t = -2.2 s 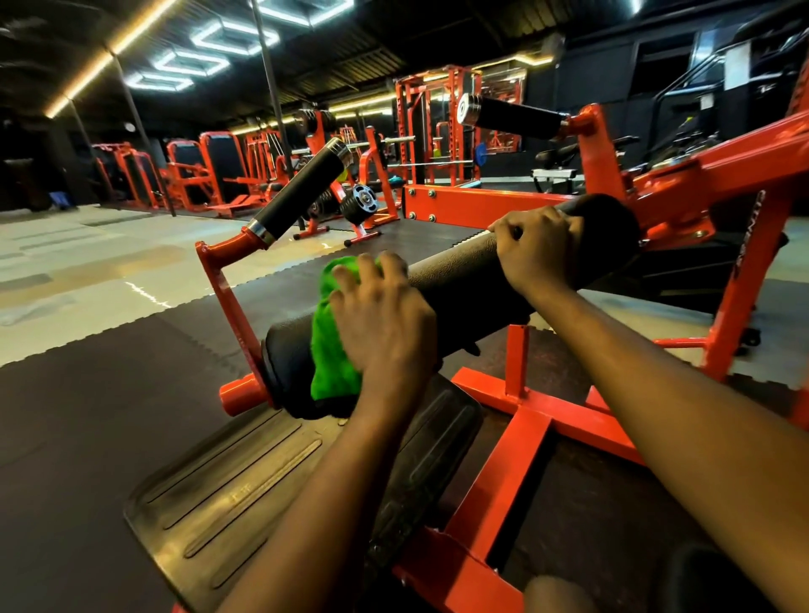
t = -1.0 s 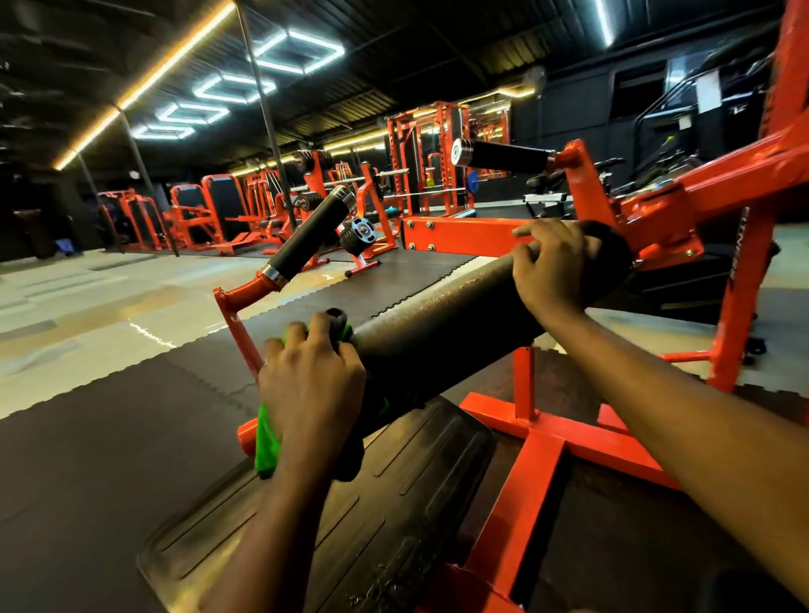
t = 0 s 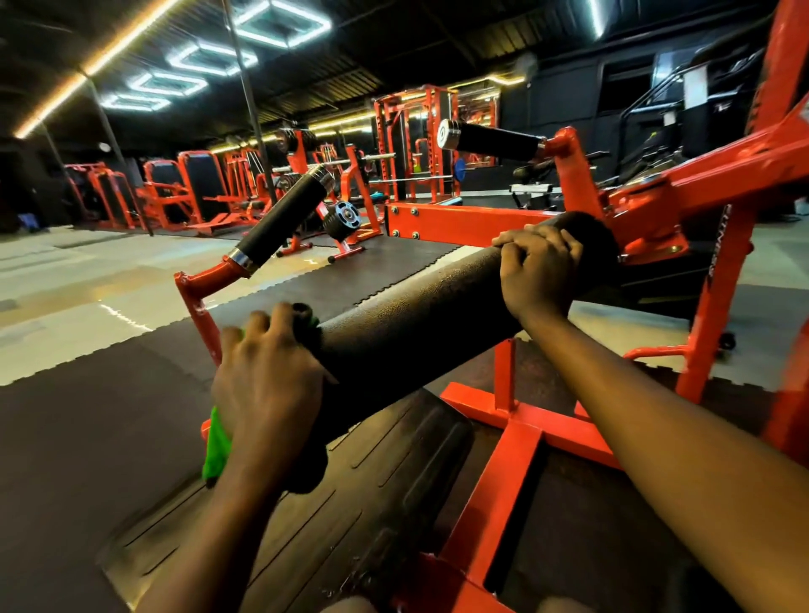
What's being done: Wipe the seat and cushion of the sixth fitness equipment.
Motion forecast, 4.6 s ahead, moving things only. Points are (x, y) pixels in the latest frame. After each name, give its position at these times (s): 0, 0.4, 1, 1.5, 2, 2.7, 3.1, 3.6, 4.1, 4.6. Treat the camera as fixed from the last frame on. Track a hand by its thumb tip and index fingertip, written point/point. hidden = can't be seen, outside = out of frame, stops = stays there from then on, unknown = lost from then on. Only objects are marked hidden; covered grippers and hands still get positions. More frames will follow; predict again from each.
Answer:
green and black cleaning cloth: (240, 411) (329, 363) (454, 308) (457, 319) (430, 310) (439, 315) (444, 302) (470, 300) (570, 252) (483, 286)
left hand: (303, 349)/(292, 315) (377, 293)/(369, 283) (456, 259)/(440, 228) (424, 277)/(425, 257) (470, 172)/(437, 188) (368, 257)/(352, 278) (347, 308)/(341, 297) (341, 305)/(339, 314) (342, 301)/(345, 314) (341, 304)/(344, 326)
right hand: (514, 240)/(496, 246) (516, 242)/(499, 243) (508, 249)/(497, 242) (473, 266)/(487, 238) (446, 251)/(459, 229) (468, 269)/(458, 242) (375, 322)/(390, 274) (391, 282)/(407, 263) (520, 215)/(538, 199) (394, 282)/(412, 264)

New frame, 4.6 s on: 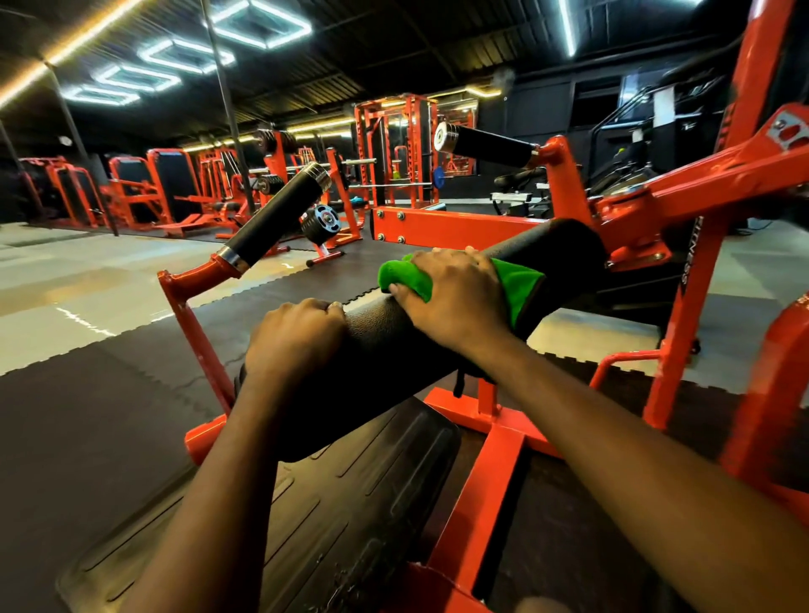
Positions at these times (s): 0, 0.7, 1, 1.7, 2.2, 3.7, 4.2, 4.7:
green and black cleaning cloth: (480, 288) (579, 246) (564, 240) (533, 278) (497, 273) (438, 328) (504, 293) (557, 252)
left hand: (334, 305)/(337, 329) (338, 314)/(337, 331) (351, 334)/(340, 328) (354, 344)/(341, 324) (293, 357)/(297, 348) (246, 377)/(241, 362) (345, 336)/(337, 317) (383, 312)/(364, 317)
right hand: (391, 283)/(408, 266) (517, 216)/(531, 208) (507, 220)/(521, 216) (468, 240)/(479, 229) (411, 246)/(424, 247) (392, 287)/(409, 265) (428, 269)/(442, 250) (519, 219)/(530, 209)

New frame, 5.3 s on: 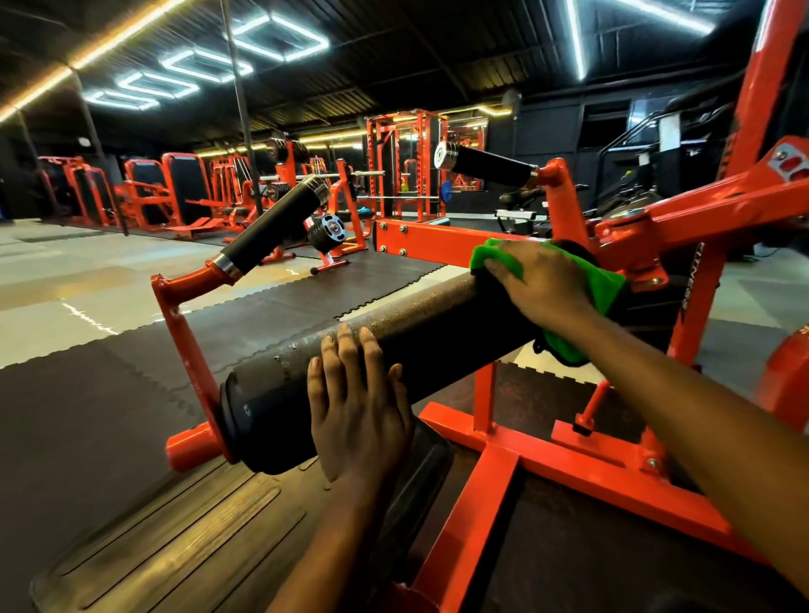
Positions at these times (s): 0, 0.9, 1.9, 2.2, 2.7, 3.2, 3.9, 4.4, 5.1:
green and black cleaning cloth: (562, 291) (450, 335) (369, 379) (333, 387) (421, 336) (347, 435) (318, 417) (308, 408) (322, 401)
left hand: (389, 371)/(356, 340) (192, 395)/(175, 374) (201, 413)/(223, 431) (196, 407)/(223, 428) (245, 425)/(207, 375) (282, 474)/(205, 370) (229, 427)/(206, 372) (228, 428)/(202, 369) (239, 410)/(231, 398)
right hand: (493, 260)/(496, 248) (361, 291)/(377, 294) (292, 339)/(309, 321) (258, 353)/(273, 328) (334, 297)/(348, 288) (268, 383)/(271, 354) (248, 369)/(252, 338) (239, 355)/(248, 335) (224, 357)/(239, 318)

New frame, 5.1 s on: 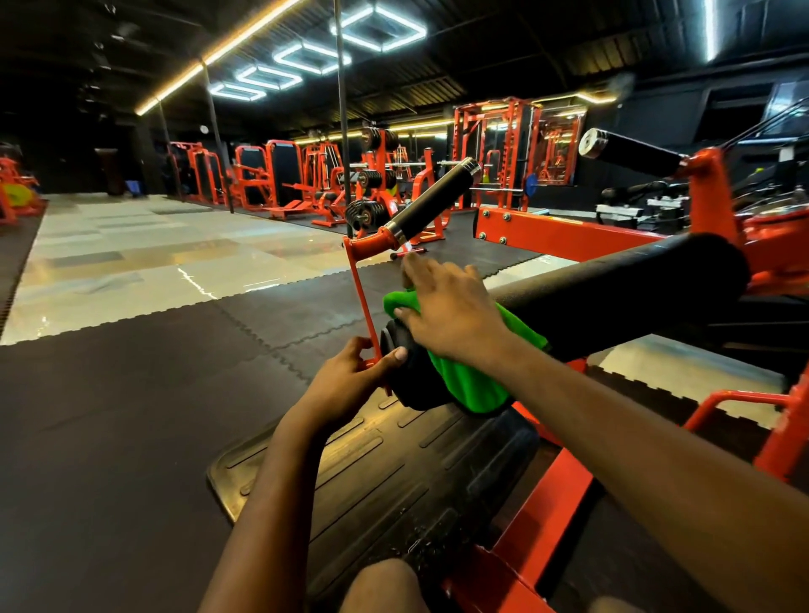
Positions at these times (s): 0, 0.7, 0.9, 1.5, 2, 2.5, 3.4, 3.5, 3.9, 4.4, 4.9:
green and black cleaning cloth: (468, 354) (451, 354) (517, 322) (574, 303) (599, 298) (596, 319) (629, 285) (667, 267) (704, 275) (712, 265) (684, 264)
left hand: (408, 349)/(384, 344) (413, 380)/(385, 343) (415, 387)/(388, 344) (454, 316)/(424, 276) (501, 276)/(483, 287) (486, 276)/(476, 298) (480, 277)/(475, 296) (484, 278)/(481, 295) (504, 306)/(488, 298) (505, 326)/(491, 313) (492, 325)/(485, 315)
right hand: (393, 307)/(404, 277) (394, 314)/(391, 287) (493, 283)/(489, 260) (559, 266)/(563, 246) (572, 262)/(561, 245) (555, 280)/(544, 265) (593, 254)/(585, 240) (650, 233)/(646, 222) (664, 234)/(663, 230) (671, 222)/(674, 224) (656, 224)/(654, 215)

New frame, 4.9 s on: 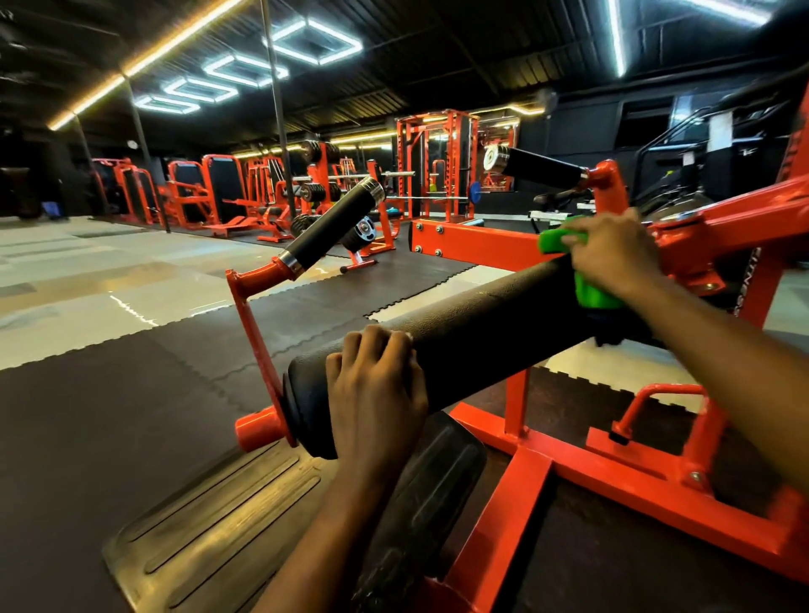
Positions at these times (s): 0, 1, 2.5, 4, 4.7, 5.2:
green and black cleaning cloth: (594, 276) (444, 356) (417, 355) (376, 380) (372, 379) (588, 271)
left hand: (401, 358)/(394, 347) (304, 409)/(266, 361) (318, 431)/(290, 393) (327, 468)/(292, 408) (334, 470)/(298, 412) (329, 388)/(293, 370)
right hand: (565, 237)/(564, 228) (377, 312)/(374, 299) (385, 322)/(361, 298) (348, 341)/(319, 310) (317, 349)/(298, 324) (580, 260)/(567, 244)

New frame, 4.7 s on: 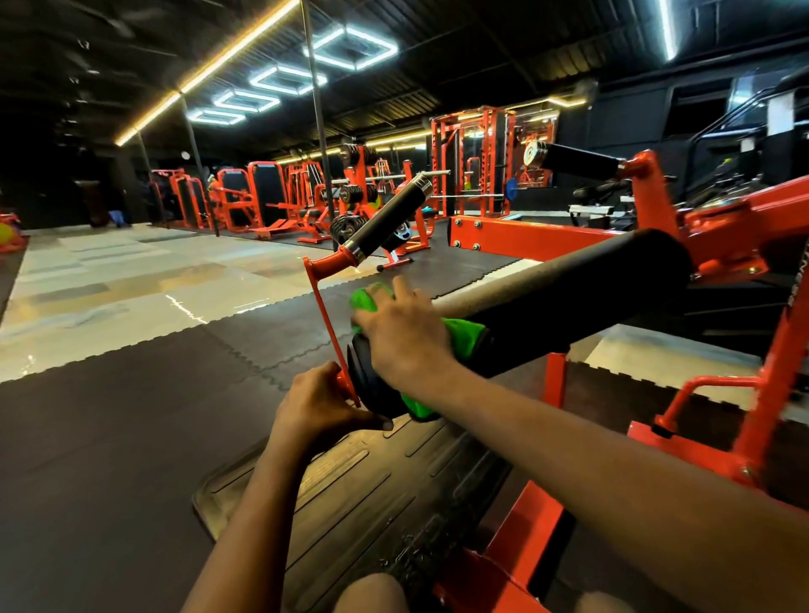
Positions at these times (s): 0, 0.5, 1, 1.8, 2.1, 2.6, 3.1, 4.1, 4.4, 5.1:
green and black cleaning cloth: (423, 350) (624, 257) (459, 314) (634, 263) (600, 271) (541, 298) (508, 315) (537, 207) (527, 17) outside
left hand: (393, 425)/(359, 379) (389, 353)/(354, 344) (406, 370)/(343, 328) (458, 367)/(430, 306) (436, 355)/(430, 314) (439, 376)/(400, 316) (388, 310)/(396, 292) (519, 140)/(489, 164) outside/(456, 8) outside
right hand: (377, 323)/(360, 302) (616, 246)/(603, 232) (404, 299)/(394, 284) (616, 237)/(607, 235) (528, 252)/(521, 247) (514, 260)/(503, 250) (485, 261)/(473, 255) (524, 131)/(518, 138) outside outside

